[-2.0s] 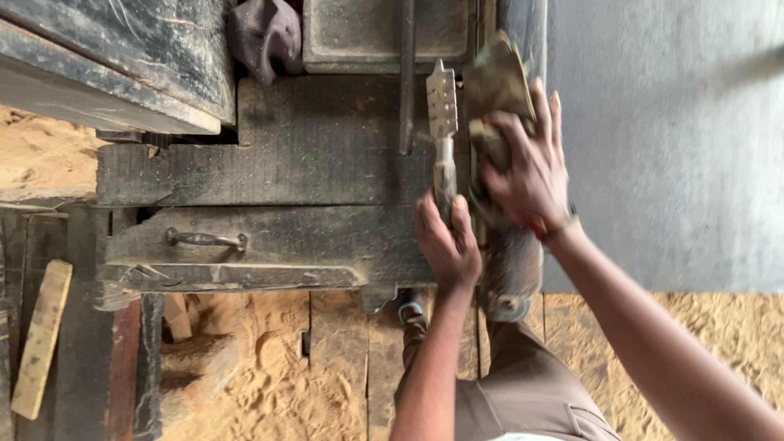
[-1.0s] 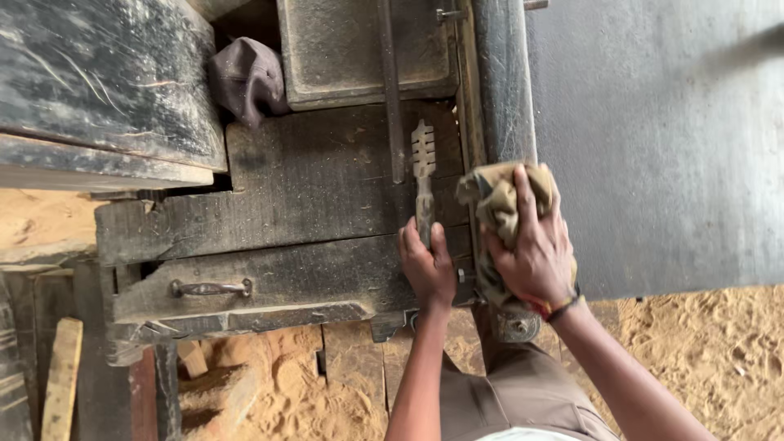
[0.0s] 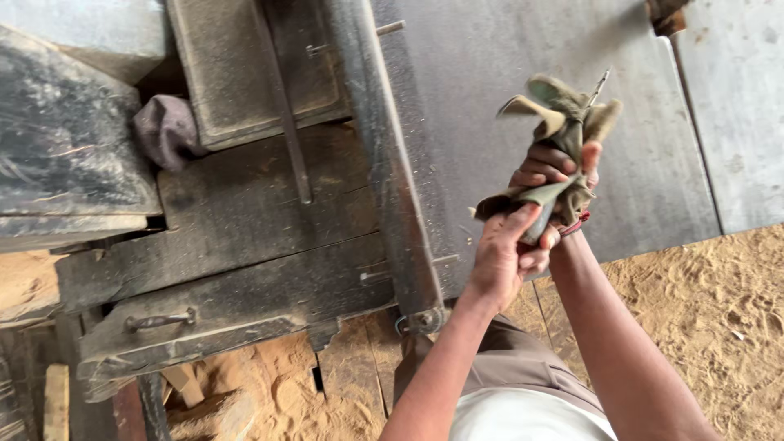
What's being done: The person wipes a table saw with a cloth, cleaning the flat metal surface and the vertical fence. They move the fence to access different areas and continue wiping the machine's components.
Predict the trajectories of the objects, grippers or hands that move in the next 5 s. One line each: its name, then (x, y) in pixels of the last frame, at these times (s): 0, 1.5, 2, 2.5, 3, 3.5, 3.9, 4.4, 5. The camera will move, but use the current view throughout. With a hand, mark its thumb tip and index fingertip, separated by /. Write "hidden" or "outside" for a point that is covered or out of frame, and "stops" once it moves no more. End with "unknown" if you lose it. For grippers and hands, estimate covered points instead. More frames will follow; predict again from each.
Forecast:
olive green cloth: (561, 137) (532, 157) (557, 120) (573, 107) (548, 131) (570, 134) (567, 117) (534, 167) (602, 138)
notched metal saw-set tool with handle: (554, 190) (541, 195) (540, 191) (557, 170) (546, 188) (544, 183) (536, 142) (551, 222) (515, 154)
left hand: (532, 202)/(546, 221) (546, 207)/(533, 207) (554, 193)/(543, 201) (558, 193)/(547, 209) (555, 192)/(545, 190) (551, 196)/(537, 181) (539, 173)/(513, 153) (493, 140)/(491, 129) (463, 118)/(464, 142)
right hand: (592, 143)/(552, 137) (541, 149)/(538, 142) (576, 99)/(567, 81) (604, 65)/(576, 70) (578, 73)/(553, 87) (583, 79)/(571, 81) (593, 83)/(567, 83) (531, 145)/(520, 154) (572, 169)/(573, 159)

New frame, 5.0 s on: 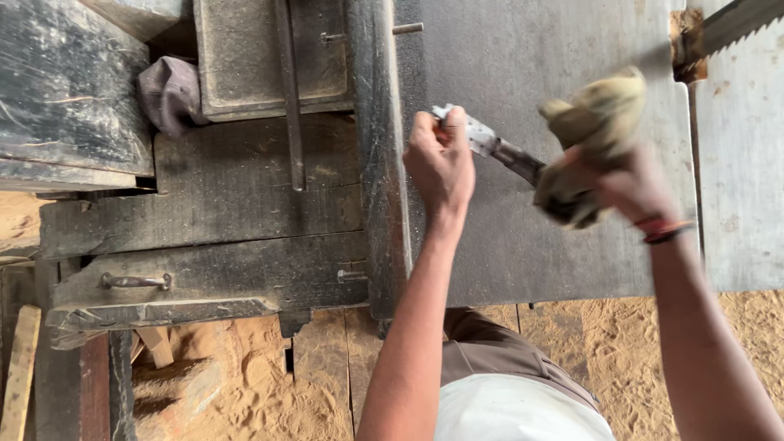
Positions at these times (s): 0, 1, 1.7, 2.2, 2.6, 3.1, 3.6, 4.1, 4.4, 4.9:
olive green cloth: (590, 141) (629, 143) (626, 145) (528, 142) (515, 151) (440, 22) (422, 106) (457, 284) (530, 219) (609, 185)
notched metal saw-set tool with handle: (502, 149) (496, 124) (515, 143) (511, 156) (382, 170) (384, 159) (382, 155) (380, 163) (414, 195) (482, 217)
left hand: (454, 108)/(453, 133) (424, 122)/(430, 136) (442, 127)/(446, 145) (505, 137)/(491, 160) (348, 92)/(353, 119) (344, 89)/(355, 114) (340, 83)/(354, 103) (335, 84)/(350, 104) (397, 101)/(400, 126) (470, 143)/(464, 160)
right hand: (558, 169)/(561, 159) (670, 118)/(634, 98) (623, 81)/(579, 88) (546, 107)/(526, 119) (511, 155)/(540, 108) (434, 16)/outside (398, 113)/(388, 83) (434, 293)/(421, 269) (523, 229)/(531, 199) (591, 185)/(611, 149)

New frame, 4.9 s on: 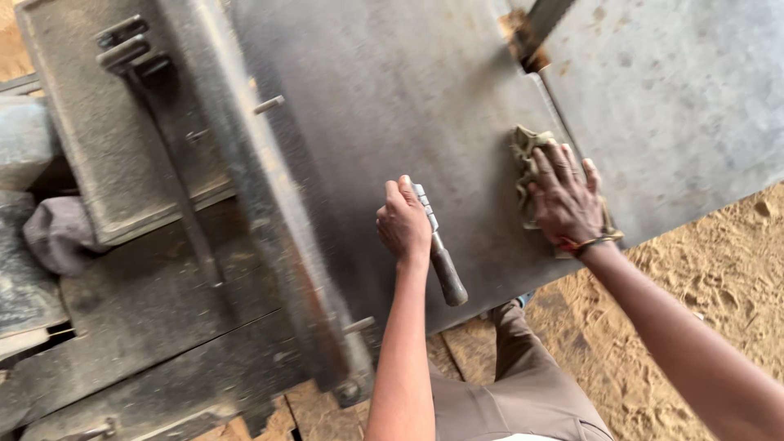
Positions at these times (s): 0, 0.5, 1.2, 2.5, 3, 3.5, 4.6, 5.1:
olive green cloth: (545, 184) (562, 170) (558, 165) (662, 73) stops
notched metal saw-set tool with handle: (436, 245) (453, 223) (442, 228) (474, 207) stops
left hand: (403, 178)/(404, 195) (429, 180)/(414, 177) (486, 177)/(451, 161) outside outside outside outside outside
right hand: (532, 187)/(537, 149) (562, 183)/(563, 146) (555, 176)/(548, 141) outside outside outside outside outside

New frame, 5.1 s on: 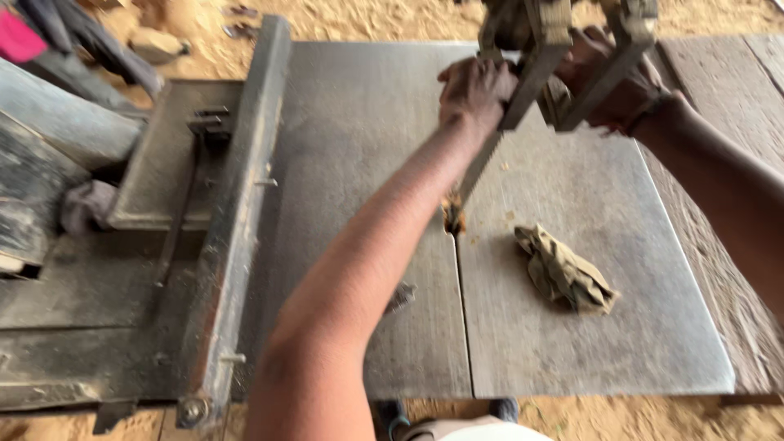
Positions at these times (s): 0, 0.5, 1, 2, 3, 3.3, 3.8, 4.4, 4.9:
olive green cloth: (564, 269) (564, 269) (564, 269) (449, 304) (429, 343) (343, 410) (280, 387) outside outside
notched metal saw-set tool with handle: (399, 298) (399, 298) (399, 298) (364, 342) (336, 313) (288, 386) outside outside outside
left hand: (456, 104)/(472, 85) (474, 112)/(485, 108) (462, 263)/(465, 248) (420, 338)/(395, 316) (344, 328)/(334, 296) (306, 371)/(275, 347) outside outside outside
right hand: (559, 85)/(549, 59) (557, 132)/(556, 115) (567, 274)/(572, 242) (447, 329)/(442, 295) (450, 368)/(455, 336) (396, 374)/(382, 354) (325, 367)/(307, 348) (386, 429)/outside (388, 411)/(360, 389)

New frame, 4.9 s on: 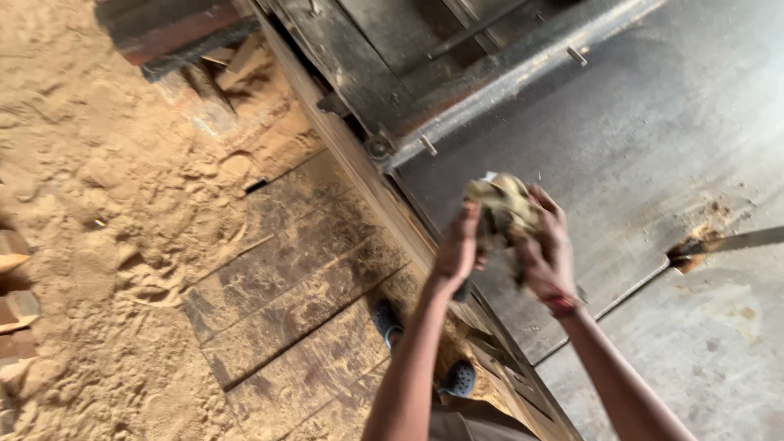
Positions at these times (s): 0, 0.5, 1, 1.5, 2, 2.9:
olive green cloth: (505, 214) (480, 143) (419, 82) (416, 11) outside outside
notched metal saw-set tool with handle: (475, 245) (437, 148) (319, 62) (335, 1) outside outside
left hand: (471, 205)/(491, 225) (465, 169)/(462, 154) (398, 101)/(381, 68) (383, 79)/(383, 72) outside outside
right hand: (529, 235)/(525, 209) (478, 102)/(476, 100) (417, 67)/(413, 74) outside outside outside

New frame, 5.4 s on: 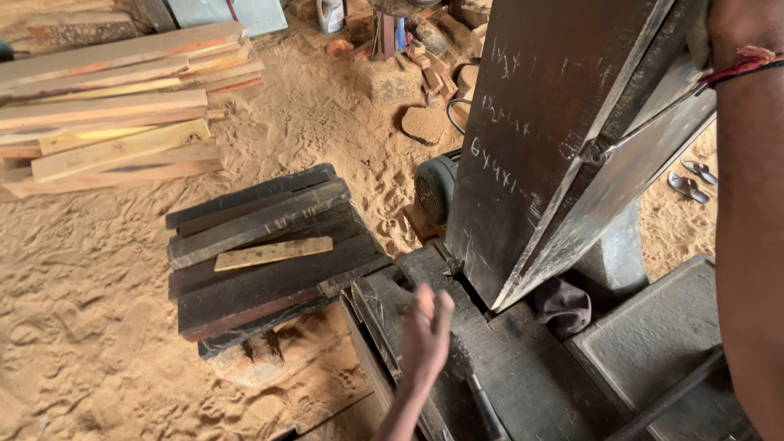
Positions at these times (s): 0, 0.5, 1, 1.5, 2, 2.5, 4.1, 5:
olive green cloth: hidden hidden (660, 49) (683, 12) (699, 3) outside hidden hidden
left hand: (445, 297)/(443, 311) (346, 260)/(325, 220) (541, 52)/outside (662, 11)/outside (666, 16)/outside (659, 18)/outside (651, 29)/outside (623, 78)/(599, 20)

